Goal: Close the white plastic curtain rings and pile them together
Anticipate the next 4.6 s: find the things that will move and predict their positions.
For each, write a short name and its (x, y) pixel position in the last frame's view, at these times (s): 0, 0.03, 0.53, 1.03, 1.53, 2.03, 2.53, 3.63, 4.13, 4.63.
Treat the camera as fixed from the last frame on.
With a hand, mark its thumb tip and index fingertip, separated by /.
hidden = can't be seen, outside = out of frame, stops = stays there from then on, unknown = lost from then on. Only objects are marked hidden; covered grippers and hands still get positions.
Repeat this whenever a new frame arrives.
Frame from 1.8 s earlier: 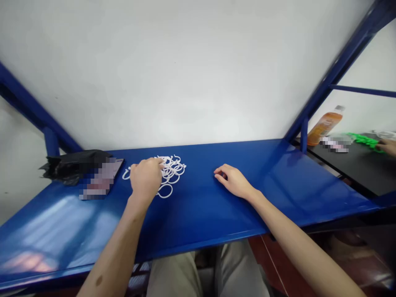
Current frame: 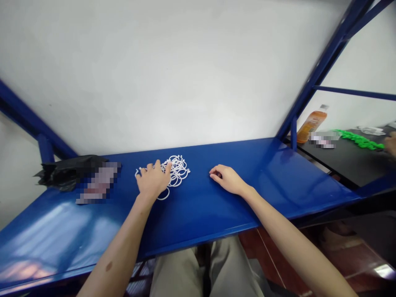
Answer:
pile of white curtain rings: (171, 172) (173, 171) (172, 172) (170, 175) (166, 175) (166, 175) (161, 173) stops
left hand: (169, 164)/(158, 162) (170, 164)/(159, 161) (166, 163)/(161, 158) (160, 162)/(157, 152) (182, 170)/(176, 160) (180, 164)/(174, 155) (187, 172)/(186, 166) (197, 173)/(199, 173) stops
right hand: (212, 175)/(210, 175) (212, 175)/(210, 175) (212, 175)/(210, 175) (212, 175)/(210, 175) (212, 175)/(210, 175) (212, 173)/(213, 165) (207, 179)/(213, 163) (202, 187)/(200, 192) stops

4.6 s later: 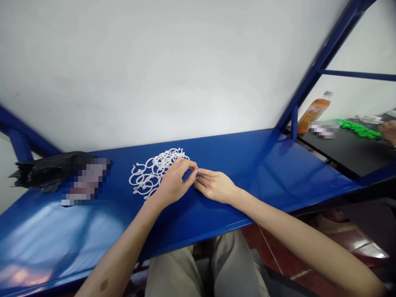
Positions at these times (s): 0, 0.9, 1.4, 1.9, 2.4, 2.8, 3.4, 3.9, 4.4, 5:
white plastic curtain ring: hidden hidden (184, 162) (198, 164) (200, 166) (199, 170) (205, 170) (229, 158) stops
white plastic curtain ring: hidden hidden hidden hidden hidden hidden hidden (186, 167) (201, 169) (200, 172)
left hand: (194, 170)/(196, 171) (192, 168)/(196, 172) (183, 164)/(184, 160) (192, 169)/(196, 169) (197, 169)/(197, 166) (195, 169)/(196, 172) (195, 171)/(193, 166) (188, 166)/(188, 168) (197, 174)/(200, 175) (196, 169)/(198, 172)
right hand: (198, 183)/(199, 185) (198, 183)/(198, 186) (199, 177)/(203, 179) (203, 172)/(200, 161) (204, 167)/(204, 164) (203, 170)/(203, 170) (206, 165)/(204, 166) (226, 154)/(225, 152) (206, 168)/(205, 165) (204, 170)/(204, 172)

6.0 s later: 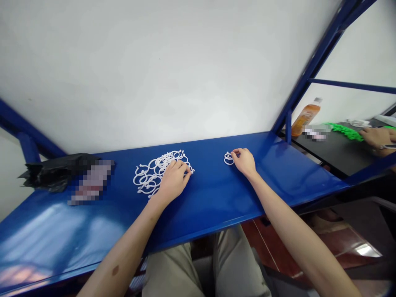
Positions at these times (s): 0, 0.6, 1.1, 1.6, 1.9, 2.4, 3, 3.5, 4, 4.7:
white plastic curtain ring: (187, 169) (199, 170) (202, 178) (202, 183) (208, 169) (232, 156) stops
white plastic curtain ring: hidden hidden hidden hidden hidden (190, 168) (201, 172) (202, 176) (203, 178) (205, 176)
left hand: (190, 172)/(190, 174) (194, 167)/(196, 167) (199, 175)/(200, 174) (199, 179)/(199, 182) (192, 167)/(195, 165) (188, 170)/(191, 172) (194, 174)/(200, 176) (193, 172)/(198, 173) (194, 173)/(201, 176) (197, 172)/(200, 173)
right hand: (233, 153)/(232, 153) (207, 171)/(202, 161) (204, 174)/(202, 176) (203, 178)/(201, 181) (211, 164)/(208, 164) (234, 152)/(234, 149) (205, 170)/(203, 166) (203, 172)/(202, 174) (204, 172)/(203, 176) (205, 169)/(204, 170)

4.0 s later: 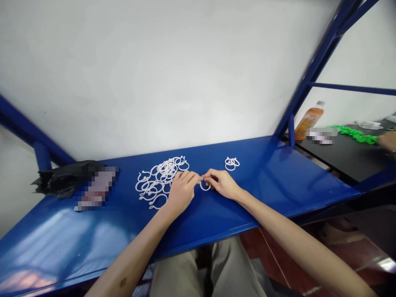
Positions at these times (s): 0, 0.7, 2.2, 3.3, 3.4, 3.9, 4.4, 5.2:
white plastic curtain ring: (205, 184) (207, 181) (230, 161) hidden hidden hidden hidden hidden
white plastic curtain ring: hidden hidden (191, 175) (206, 185) (206, 187) (205, 183) (230, 157) hidden
left hand: (195, 179)/(202, 181) (198, 178)/(201, 178) (194, 180)/(193, 177) (198, 178)/(201, 180) (196, 178)/(201, 182) (196, 176)/(196, 175) (186, 170)/(184, 166) (197, 177)/(199, 177)
right hand: (205, 177)/(204, 181) (206, 175)/(205, 176) (238, 155)/(239, 152) (205, 179)/(205, 181) (205, 181)/(205, 183) (206, 177)/(207, 179) (233, 152)/(233, 153) (206, 167)/(206, 165)

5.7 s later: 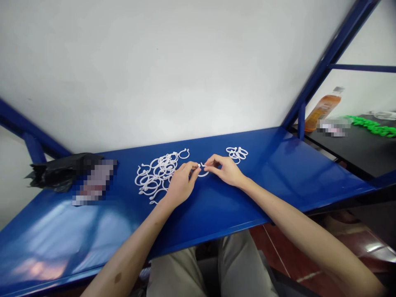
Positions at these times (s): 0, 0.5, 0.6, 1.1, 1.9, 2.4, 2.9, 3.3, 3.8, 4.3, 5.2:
white plastic curtain ring: (202, 170) (203, 176) (203, 174) (240, 144) hidden hidden hidden hidden hidden hidden hidden
white plastic curtain ring: (184, 154) (184, 154) (184, 154) (193, 162) (201, 166) (202, 167) (204, 170) (208, 163) (231, 161) (240, 162) (244, 163)
white plastic curtain ring: hidden hidden hidden hidden hidden hidden hidden hidden (191, 171) (194, 174) (201, 170)
left hand: (199, 169)/(199, 168) (197, 173)/(201, 176) (199, 171)/(201, 172) (195, 170)/(193, 164) (202, 174)/(202, 175) (200, 169)/(198, 166) (201, 171)/(200, 172) (198, 169)/(200, 163) (192, 174)/(195, 170) (195, 176)/(199, 172) (200, 169)/(202, 167)
right hand: (204, 168)/(206, 167) (204, 174)/(205, 177) (204, 172)/(205, 175) (240, 146)/(239, 146) (209, 164)/(209, 165) (206, 168)/(205, 169) (205, 172)/(205, 175) (208, 167)/(209, 167) (231, 161)/(232, 162) (240, 167)/(240, 166) (207, 172)/(206, 168)

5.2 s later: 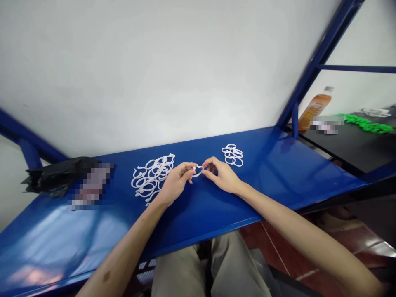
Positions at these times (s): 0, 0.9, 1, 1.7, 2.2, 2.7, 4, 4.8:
white plastic curtain ring: (197, 171) (213, 164) (222, 157) (225, 159) hidden hidden hidden hidden
white plastic curtain ring: hidden hidden hidden hidden (197, 170) (200, 176) (221, 154) (220, 153)
white plastic curtain ring: hidden hidden hidden hidden hidden hidden (187, 163) (201, 174)
left hand: (196, 170)/(198, 167) (185, 168)/(184, 163) (179, 168)/(177, 163) (177, 167)/(179, 164) (201, 177)/(199, 179) (197, 174)/(198, 176) (191, 169)/(190, 170) (196, 171)/(198, 169)
right hand: (202, 172)/(202, 169) (215, 160)/(210, 160) (224, 154)/(219, 153) (226, 153)/(223, 152) (204, 173)/(203, 170) (206, 174)/(207, 178) (222, 150)/(224, 156) (203, 172)/(203, 174)

